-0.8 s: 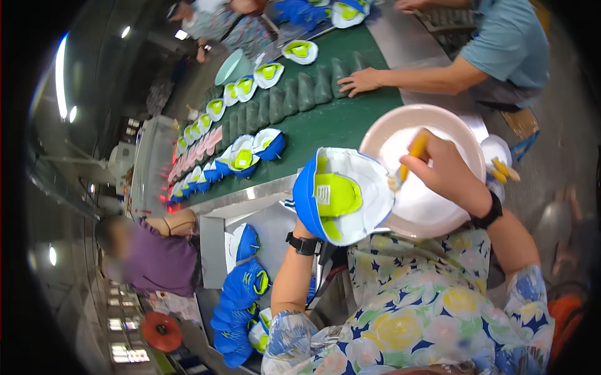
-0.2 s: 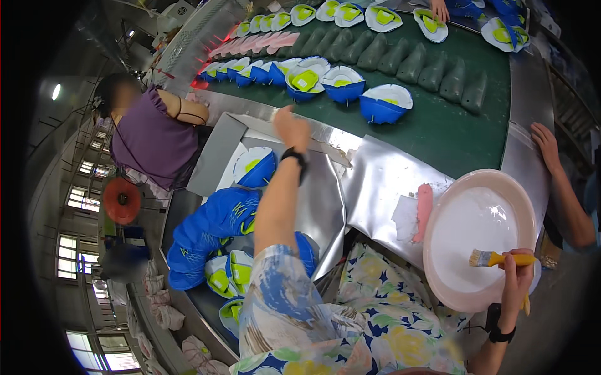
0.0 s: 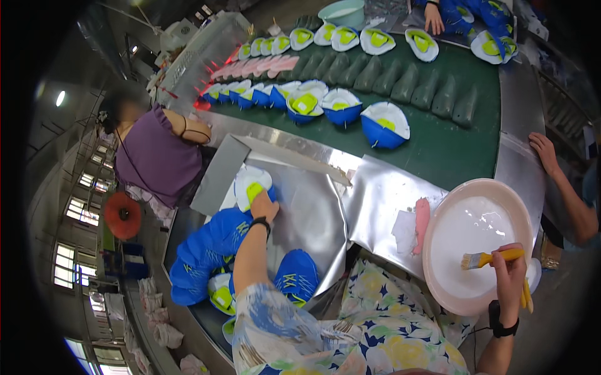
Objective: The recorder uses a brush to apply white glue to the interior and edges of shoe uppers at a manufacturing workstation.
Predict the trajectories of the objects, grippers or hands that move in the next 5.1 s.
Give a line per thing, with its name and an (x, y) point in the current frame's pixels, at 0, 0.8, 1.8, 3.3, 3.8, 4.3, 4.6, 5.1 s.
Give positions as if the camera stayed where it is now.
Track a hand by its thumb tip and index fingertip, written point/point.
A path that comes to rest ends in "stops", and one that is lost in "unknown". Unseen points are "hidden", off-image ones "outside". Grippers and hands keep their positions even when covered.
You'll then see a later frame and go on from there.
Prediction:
yellow-handled glue brush: (492, 258) (461, 249) (499, 236) (506, 251) (500, 252) (503, 262) (499, 266) (490, 268)
blue shoe upper with green tongue: (254, 187) (326, 209) (449, 192) (446, 262) (450, 265) (425, 150) (391, 128) (411, 136)
blue shoe upper with green tongue: (230, 230) (230, 230) (230, 230) (230, 230) (230, 230) (230, 230) (230, 230) (253, 226)
left hand: (277, 201)/(265, 192) (315, 206)/(326, 194) (442, 176)/(446, 171) (423, 205)/(434, 204) (425, 207)/(437, 202) (400, 148)/(402, 139) (363, 134)/(357, 122) (275, 226)/(264, 204)
right hand: (499, 254)/(501, 251) (455, 259)/(460, 251) (507, 231)/(505, 232) (499, 254)/(504, 247) (490, 263)/(504, 257) (502, 265)/(509, 262) (505, 269)/(508, 262) (493, 271)/(496, 268)

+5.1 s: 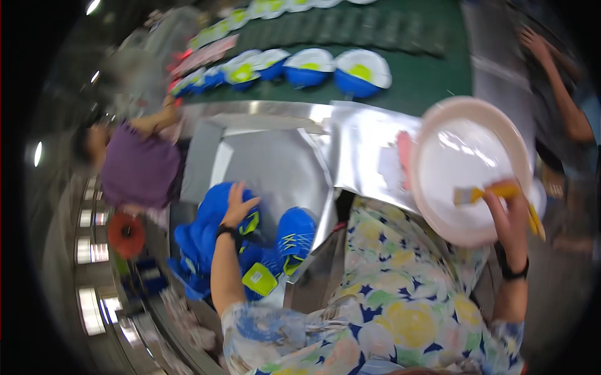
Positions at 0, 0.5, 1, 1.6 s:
yellow-handled glue brush: (485, 193) (479, 172) (459, 179) (522, 152)
blue shoe upper with green tongue: (230, 206) (256, 195) (320, 175) (506, 194)
left hand: (257, 201)/(242, 183) (252, 185)/(258, 168) (301, 150)/(304, 133) (436, 113)/(438, 100)
right hand: (489, 196)/(492, 192) (475, 176)/(482, 169) (458, 189)/(462, 178) (517, 154)/(524, 148)

